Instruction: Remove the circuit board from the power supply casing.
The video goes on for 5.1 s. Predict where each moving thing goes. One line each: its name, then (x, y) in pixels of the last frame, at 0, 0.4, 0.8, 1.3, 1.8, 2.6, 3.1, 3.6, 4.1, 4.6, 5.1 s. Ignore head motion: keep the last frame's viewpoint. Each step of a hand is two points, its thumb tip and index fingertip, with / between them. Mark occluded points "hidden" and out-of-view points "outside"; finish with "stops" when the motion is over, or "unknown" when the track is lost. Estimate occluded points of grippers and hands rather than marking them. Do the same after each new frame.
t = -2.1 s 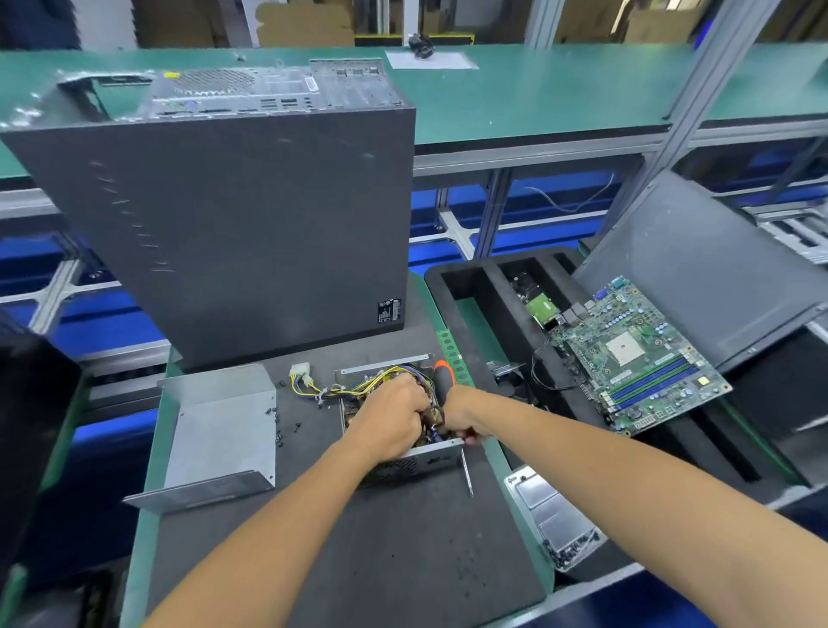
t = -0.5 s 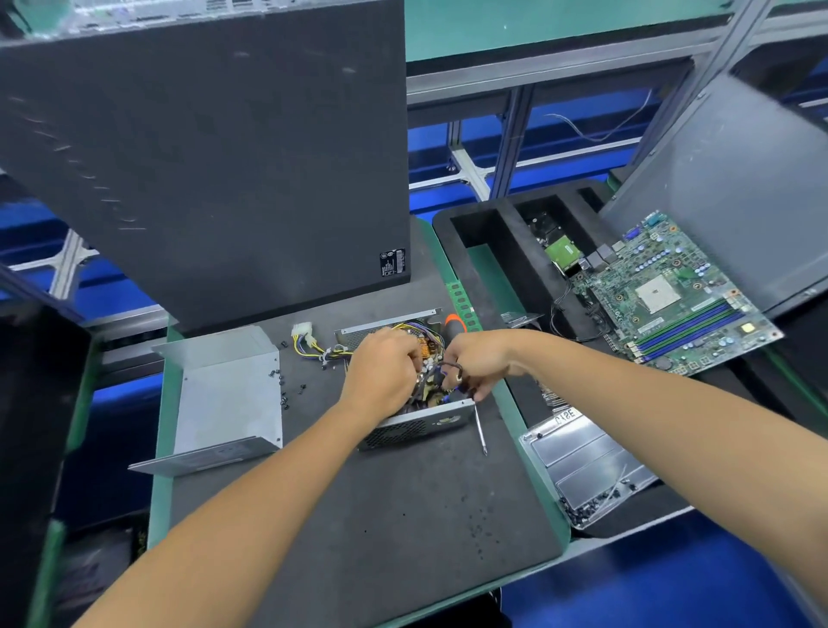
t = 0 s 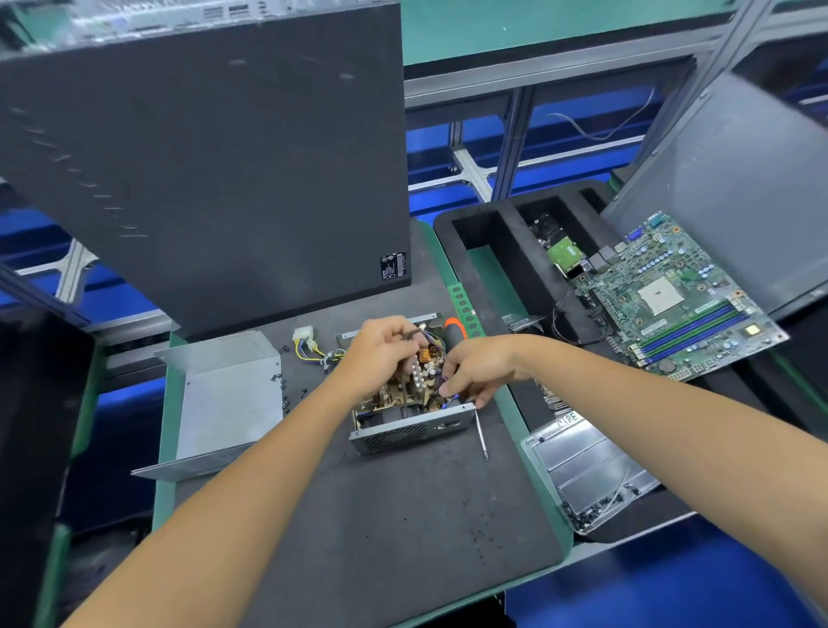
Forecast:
power supply circuit board with yellow wires: (414, 379) (412, 380) (399, 374) (394, 368) (393, 366) (399, 375) (399, 372) (405, 367) (408, 361) stops
left hand: (413, 344)/(423, 348) (401, 345)/(397, 354) (385, 341)/(377, 363) (381, 424)/(378, 415) (381, 425)/(372, 423) (386, 407)/(367, 414) (377, 401)/(368, 419) (400, 409)/(397, 401) (403, 400)/(390, 403) (404, 395)/(390, 404) (404, 397)/(385, 408)
right hand: (442, 391)/(449, 384) (423, 380)/(443, 373) (386, 407)/(421, 397) (392, 406)/(409, 403) (392, 407)/(409, 407) (424, 435)/(436, 399) (420, 424)/(439, 407) (415, 426)/(433, 406) (412, 416)/(421, 394) (406, 424)/(421, 409) (424, 440)/(432, 422)

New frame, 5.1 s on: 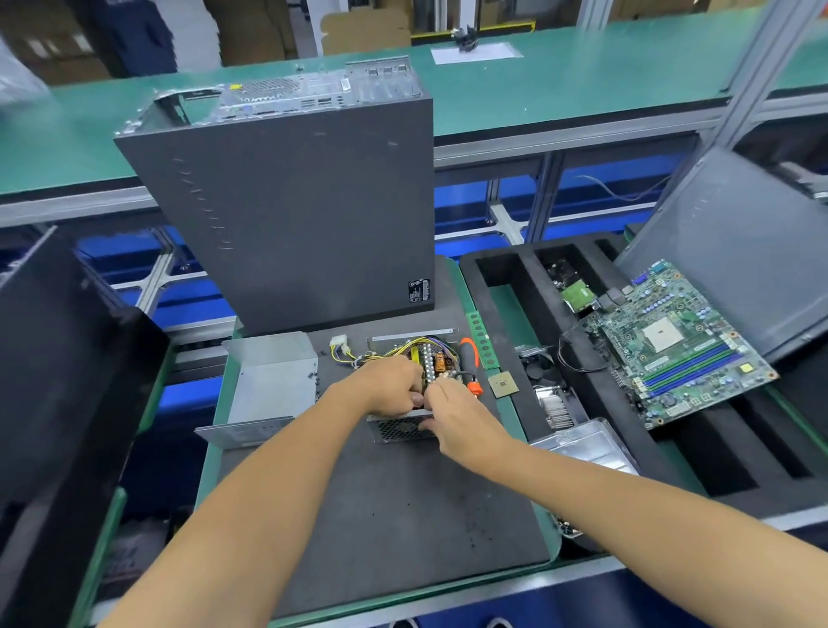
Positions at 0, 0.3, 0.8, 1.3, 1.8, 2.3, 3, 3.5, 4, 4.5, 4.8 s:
power supply circuit board with yellow wires: (424, 369) (417, 376) (407, 377) (399, 378) (402, 372) (416, 374) (422, 375) (429, 378) stops
grey metal power supply casing base: (414, 401) (416, 401) (415, 395) (406, 396) stops
left hand: (415, 395)/(398, 403) (406, 378)/(400, 381) (392, 332)/(396, 337) (374, 334)/(363, 331) (375, 337)/(360, 342) (359, 336)/(357, 333) (359, 347)/(363, 352) (355, 351)/(367, 353) (364, 345)/(367, 352) (378, 347)/(388, 346) (359, 353)/(376, 350)
right hand: (429, 434)/(437, 416) (426, 363)/(443, 375) (420, 360)/(435, 361) (421, 361)/(431, 366) (421, 361)/(433, 367) (441, 354)/(455, 356) (443, 357)/(453, 357) (447, 328)/(479, 342) (429, 346)/(462, 351) (427, 350)/(468, 349) (423, 349)/(463, 348)

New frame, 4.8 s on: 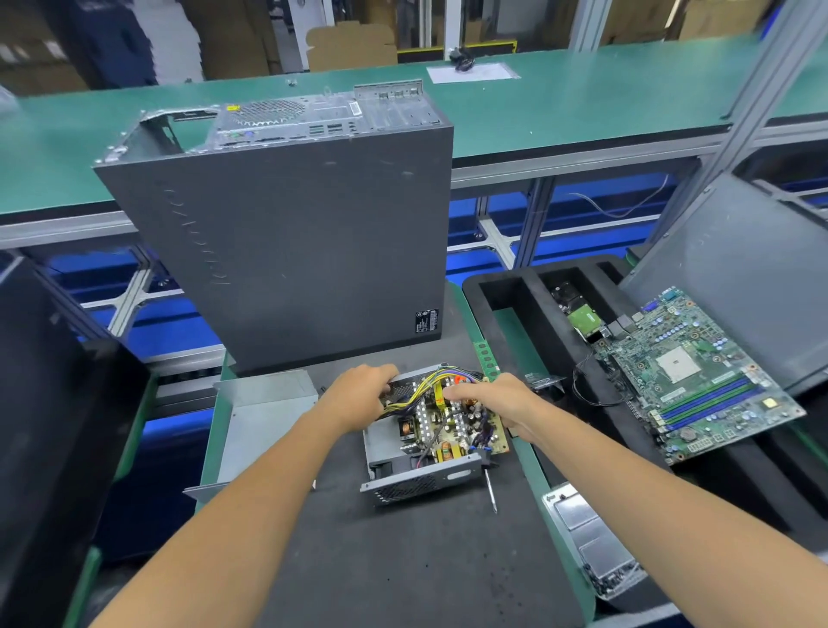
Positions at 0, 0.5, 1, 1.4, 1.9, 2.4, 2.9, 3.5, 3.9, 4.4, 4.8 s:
grey metal power supply casing base: (415, 443) (406, 443) (398, 433) (404, 433) (402, 436) (399, 444) (394, 441) (392, 443) (395, 442) (391, 440) (398, 437)
left hand: (369, 392)/(388, 389) (359, 389)/(383, 383) (352, 382)/(379, 369) (354, 386)/(379, 375) (361, 381)/(384, 379) (360, 388)/(385, 385) (347, 389)/(367, 382) (346, 389)/(368, 382) (361, 387)/(377, 380) (465, 455)/(447, 442) (458, 464)/(446, 456)
right hand: (440, 390)/(478, 383) (434, 381)/(468, 377) (434, 380)/(463, 377) (431, 377)/(471, 364) (430, 386)/(465, 367) (436, 393)/(463, 391) (428, 393)/(460, 381) (432, 394)/(462, 377) (436, 394)/(465, 384) stops

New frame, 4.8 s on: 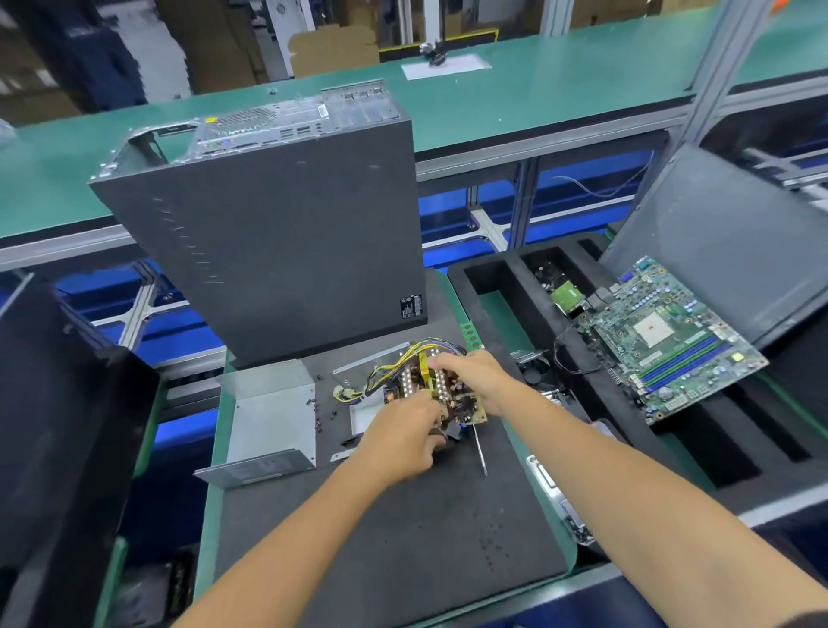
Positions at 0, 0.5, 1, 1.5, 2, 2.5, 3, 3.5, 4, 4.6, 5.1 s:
power supply circuit board with yellow wires: (432, 390) (428, 387) (433, 386) (431, 386) (431, 388) (438, 386) (437, 381) (440, 369) (447, 382) (433, 370) (457, 377)
grey metal power supply casing base: (386, 410) (383, 414) (386, 411) (387, 412) (388, 411) (391, 392) (388, 387) (391, 377) (395, 382) (391, 380) (403, 382)
left hand: (442, 431)/(430, 424) (445, 437)/(435, 424) (461, 443)/(433, 428) (459, 437)/(438, 426) (441, 453)/(435, 448) (436, 436)/(424, 436) (423, 443)/(418, 433) (430, 426)/(418, 418) (433, 420)/(415, 426) (431, 425)/(408, 428) (431, 425)/(427, 420)
right hand: (422, 358)/(448, 363) (416, 358)/(450, 350) (418, 355)/(448, 358) (423, 360)/(456, 356) (422, 364)/(454, 355) (436, 348)/(460, 360) (433, 347)/(465, 353) (434, 337)/(457, 344) (447, 350)/(480, 359) (423, 356)/(465, 333) (458, 343)/(480, 360)

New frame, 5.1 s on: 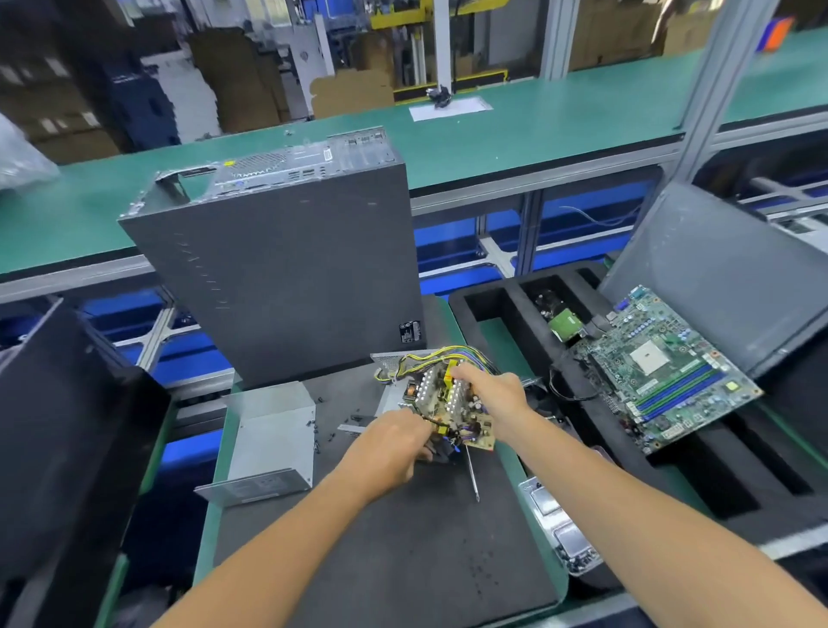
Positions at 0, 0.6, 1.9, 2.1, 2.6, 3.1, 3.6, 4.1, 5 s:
power supply circuit board with yellow wires: (450, 403) (454, 411) (456, 416) (454, 417) (444, 419) (449, 425) (446, 406) (455, 367) (469, 364)
grey metal power supply casing base: (397, 407) (401, 409) (403, 410) (400, 412) (398, 410) (406, 416) (418, 428) (417, 428) (420, 413)
left hand: (424, 449)/(418, 444) (445, 456)/(427, 448) (456, 469)/(441, 454) (446, 468)/(436, 457) (431, 475)/(416, 462) (415, 371)/(418, 367) (430, 355)/(432, 368) (389, 366)/(400, 374) (458, 390)/(460, 394)
right hand: (451, 370)/(473, 387) (456, 379)/(474, 395) (457, 384)/(481, 400) (454, 388)/(482, 401) (452, 398)/(487, 406) (453, 405)/(493, 407) (437, 419)/(477, 389) (455, 374)/(495, 350) (478, 340)/(501, 348)

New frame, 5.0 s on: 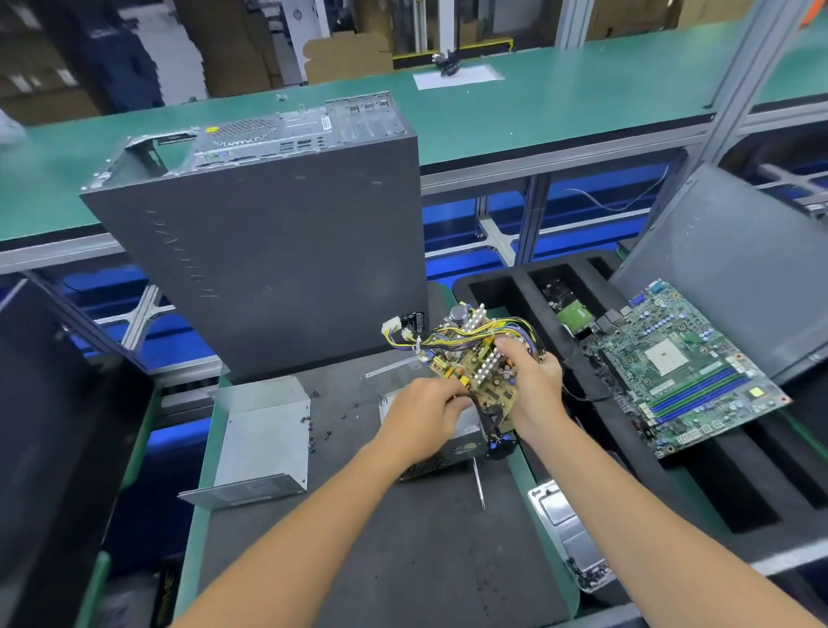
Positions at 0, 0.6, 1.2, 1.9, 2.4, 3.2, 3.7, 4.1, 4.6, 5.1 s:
power supply circuit board with yellow wires: (479, 364) (486, 350) (514, 336) (507, 324) (499, 336) (502, 348) (500, 354) (502, 357) (491, 358) (484, 357)
grey metal power supply casing base: (424, 417) (421, 402) (413, 388) (419, 405) (429, 407) (436, 406) (432, 412) (430, 413) (418, 423) (417, 429)
left hand: (467, 393)/(468, 397) (468, 432)/(446, 438) (460, 409)/(450, 413) (467, 428)/(441, 421) (468, 401)/(481, 407) (489, 414)/(480, 415) (493, 424)/(479, 425) (472, 434)/(479, 434) (472, 441)/(467, 437) (457, 409)/(450, 435)
right hand: (491, 339)/(513, 346) (501, 328)/(523, 332) (537, 312)/(567, 333) (529, 298)/(541, 318) (520, 309)/(537, 328) (522, 317)/(534, 340) (515, 327)/(520, 343) (517, 333)/(515, 343) (505, 330)/(510, 341) (498, 331)/(498, 339)

